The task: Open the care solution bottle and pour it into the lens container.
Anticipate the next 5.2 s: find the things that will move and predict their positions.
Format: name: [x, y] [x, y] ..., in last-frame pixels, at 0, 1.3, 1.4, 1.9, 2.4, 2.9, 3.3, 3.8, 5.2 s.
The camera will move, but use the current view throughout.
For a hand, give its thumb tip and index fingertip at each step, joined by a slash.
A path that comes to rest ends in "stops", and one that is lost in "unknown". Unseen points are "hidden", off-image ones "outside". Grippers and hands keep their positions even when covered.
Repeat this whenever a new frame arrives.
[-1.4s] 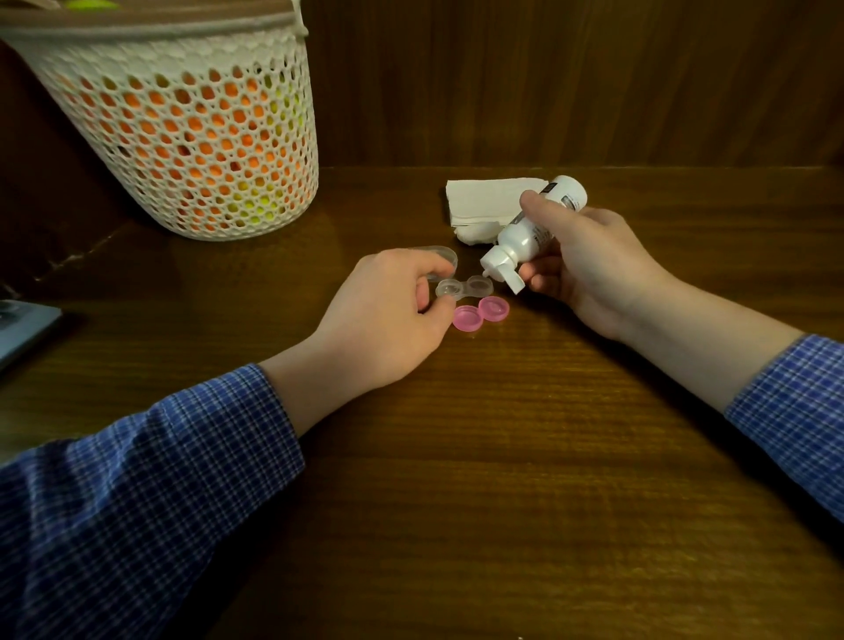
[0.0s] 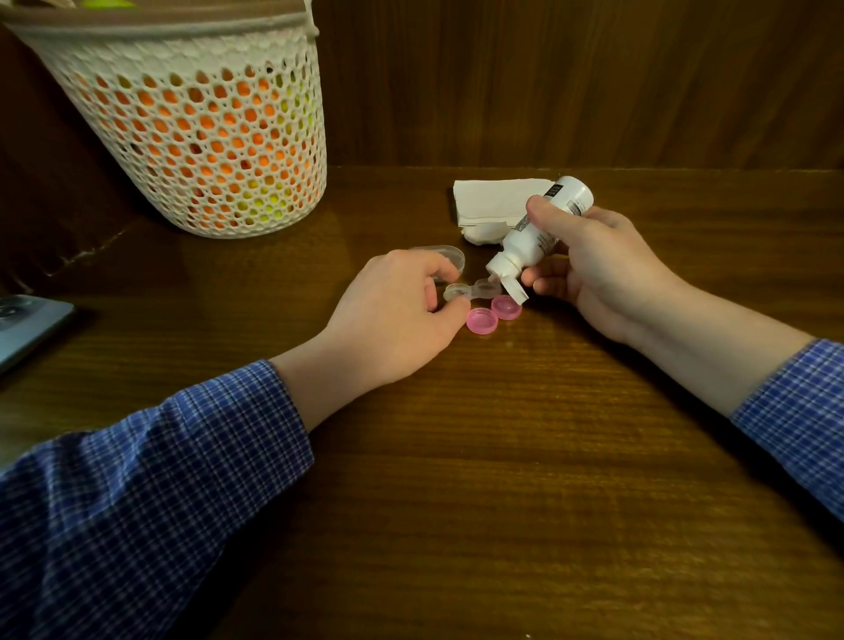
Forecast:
white care solution bottle: [541, 228] [612, 282] [610, 284] [603, 291] [602, 292] [601, 293] [602, 292] stops
clear two-well lens container: [472, 290] [523, 367] [524, 368] [524, 376] stops
left hand: [465, 290]/[466, 261] [523, 382]/[530, 343] [523, 383]/[528, 342] [525, 389]/[528, 362] [525, 390]/[527, 366] [526, 390]/[526, 366] [527, 390]/[525, 366] [526, 389]/[526, 367] [520, 386]/[522, 370]
right hand: [526, 198]/[522, 212] [600, 246]/[572, 278] [597, 250]/[572, 281] [586, 262]/[572, 278] [593, 269]/[564, 278] [596, 269]/[567, 274] [594, 266]/[568, 273] [588, 258]/[572, 286] [593, 256]/[574, 274]

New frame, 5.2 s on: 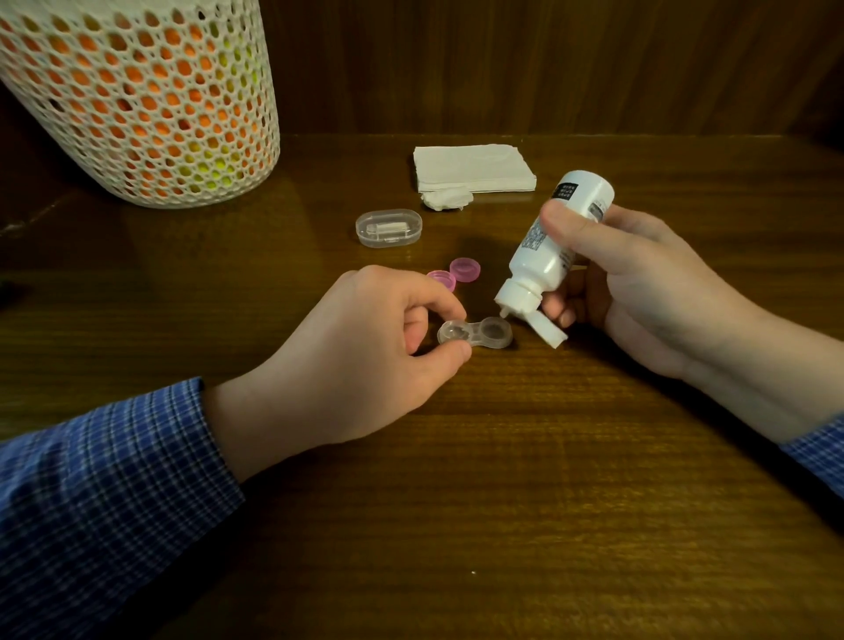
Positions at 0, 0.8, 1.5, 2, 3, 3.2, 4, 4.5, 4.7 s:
white care solution bottle: [557, 240] [550, 245] [562, 235] [553, 246] [550, 246] [551, 247] [578, 234] stops
clear two-well lens container: [476, 333] [476, 334] [477, 332] [478, 335] [479, 334] [480, 334] [481, 339] [504, 349] [515, 346]
left hand: [473, 341]/[477, 326] [472, 343]/[477, 323] [472, 342]/[477, 324] [474, 345]/[480, 325] [477, 341]/[480, 328] [475, 343]/[479, 328] [502, 367]/[479, 337] [481, 373]/[486, 363] [515, 374]/[501, 323]
right hand: [542, 206]/[527, 229] [536, 215]/[521, 233] [553, 194]/[536, 230] [537, 214]/[521, 242] [531, 215]/[520, 237] [531, 215]/[518, 235] [571, 187]/[562, 208] [583, 186]/[578, 210] [583, 186]/[580, 209]

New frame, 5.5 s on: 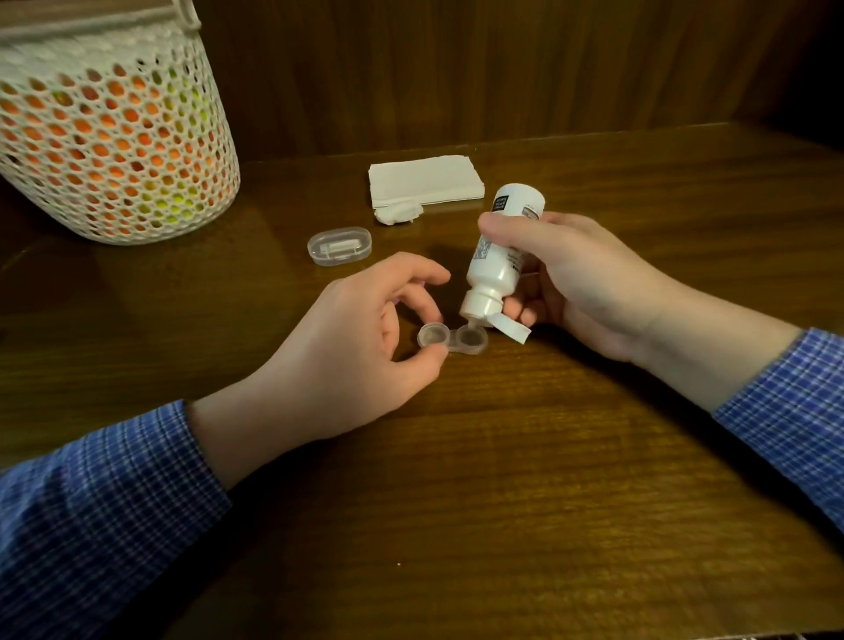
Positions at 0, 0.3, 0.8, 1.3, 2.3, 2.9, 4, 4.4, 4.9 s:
right hand: [472, 219]/[474, 247] [468, 219]/[475, 224] [472, 218]/[475, 228] [470, 217]/[474, 226] [472, 214]/[475, 224] [478, 210]/[479, 234] stops

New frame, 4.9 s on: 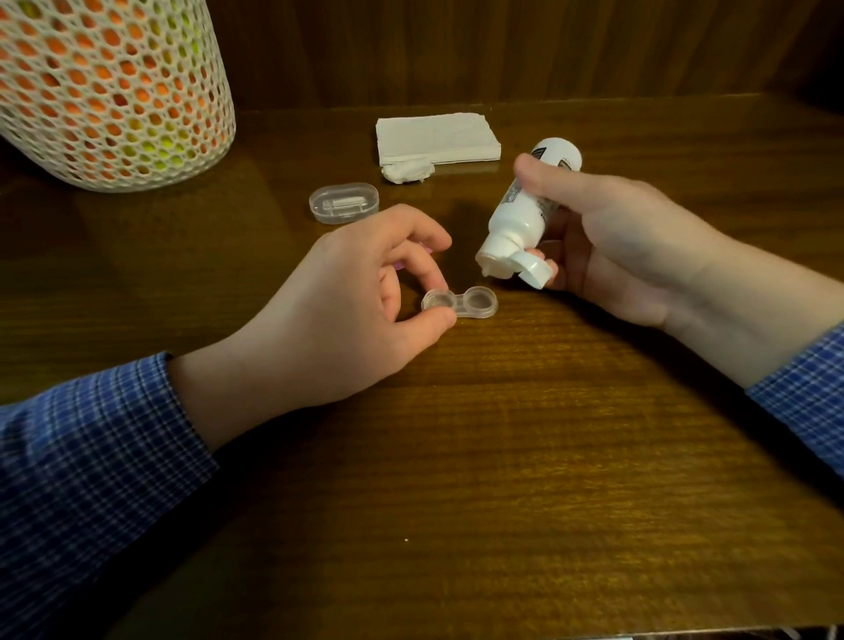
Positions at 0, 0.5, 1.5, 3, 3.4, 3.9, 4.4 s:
white care solution bottle: [530, 206] [524, 208] [502, 206] [525, 204] [519, 178] [535, 148] [542, 121]
left hand: [458, 314]/[457, 242] [457, 314]/[455, 243] [468, 320]/[458, 239] [464, 315]/[454, 239] [483, 304]/[450, 206] [396, 92]/[369, 111] [492, 161]/[463, 60]
right hand: [506, 160]/[500, 200] [498, 173]/[496, 200] [482, 163]/[480, 197] [497, 169]/[498, 195] [534, 148]/[504, 162] [526, 156]/[516, 153] [514, 163]/[520, 139]

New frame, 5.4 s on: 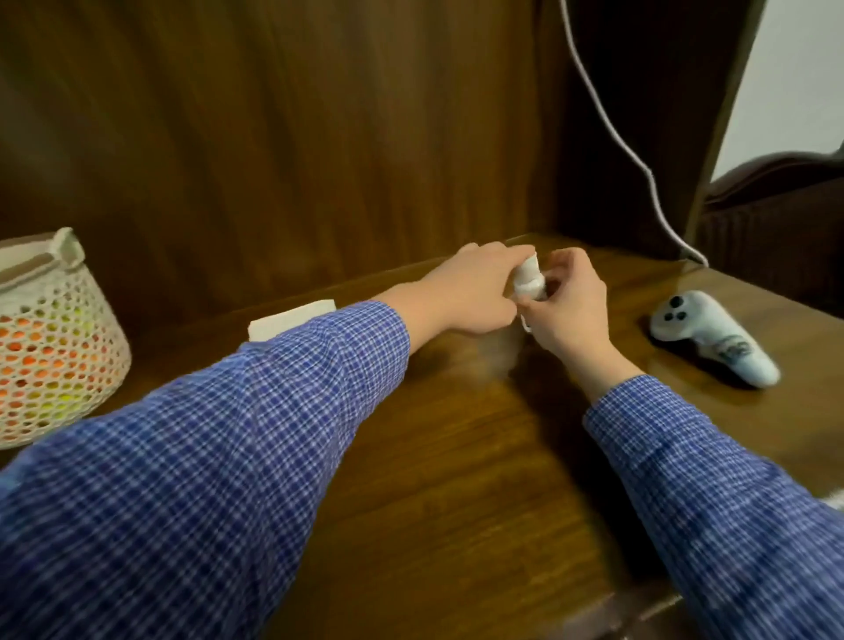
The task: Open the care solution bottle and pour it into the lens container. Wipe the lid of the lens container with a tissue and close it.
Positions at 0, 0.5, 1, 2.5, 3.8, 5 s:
white care solution bottle: [530, 288] [570, 287] [564, 306] stops
small crumpled tissue: [267, 365] [267, 365] [267, 365] [272, 421] [271, 421] [277, 414]
left hand: [506, 301]/[531, 248] [485, 292]/[512, 232] [188, 405]/[209, 400] [282, 422]/[276, 405] [273, 426]/[276, 437] [281, 421]/[284, 410]
right hand: [510, 294]/[547, 256] [546, 300]/[616, 264] [354, 360]/[336, 346] [281, 423]/[263, 423] [269, 415]/[262, 427] [266, 417]/[264, 426]

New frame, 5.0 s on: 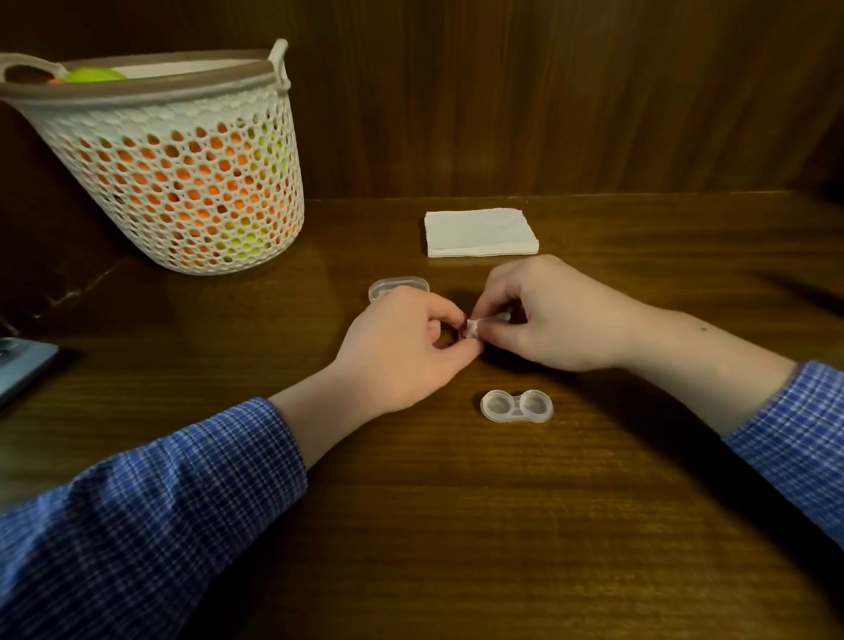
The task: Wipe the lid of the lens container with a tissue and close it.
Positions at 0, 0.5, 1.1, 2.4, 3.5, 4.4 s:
pink lens container lid: [468, 333] [473, 335] [485, 298] [562, 374] [537, 407] [536, 410]
small crumpled tissue: [480, 325] [503, 289] hidden [511, 306] stops
left hand: [481, 334]/[480, 322] [483, 332]/[482, 323] [490, 306]/[490, 271] [410, 397]/[408, 381] [507, 419]/[504, 353] [505, 420]/[500, 359]
right hand: [468, 324]/[460, 333] [495, 285]/[491, 292] [499, 282]/[469, 304] [567, 389]/[540, 353] [531, 427]/[504, 355] [524, 426]/[513, 406]

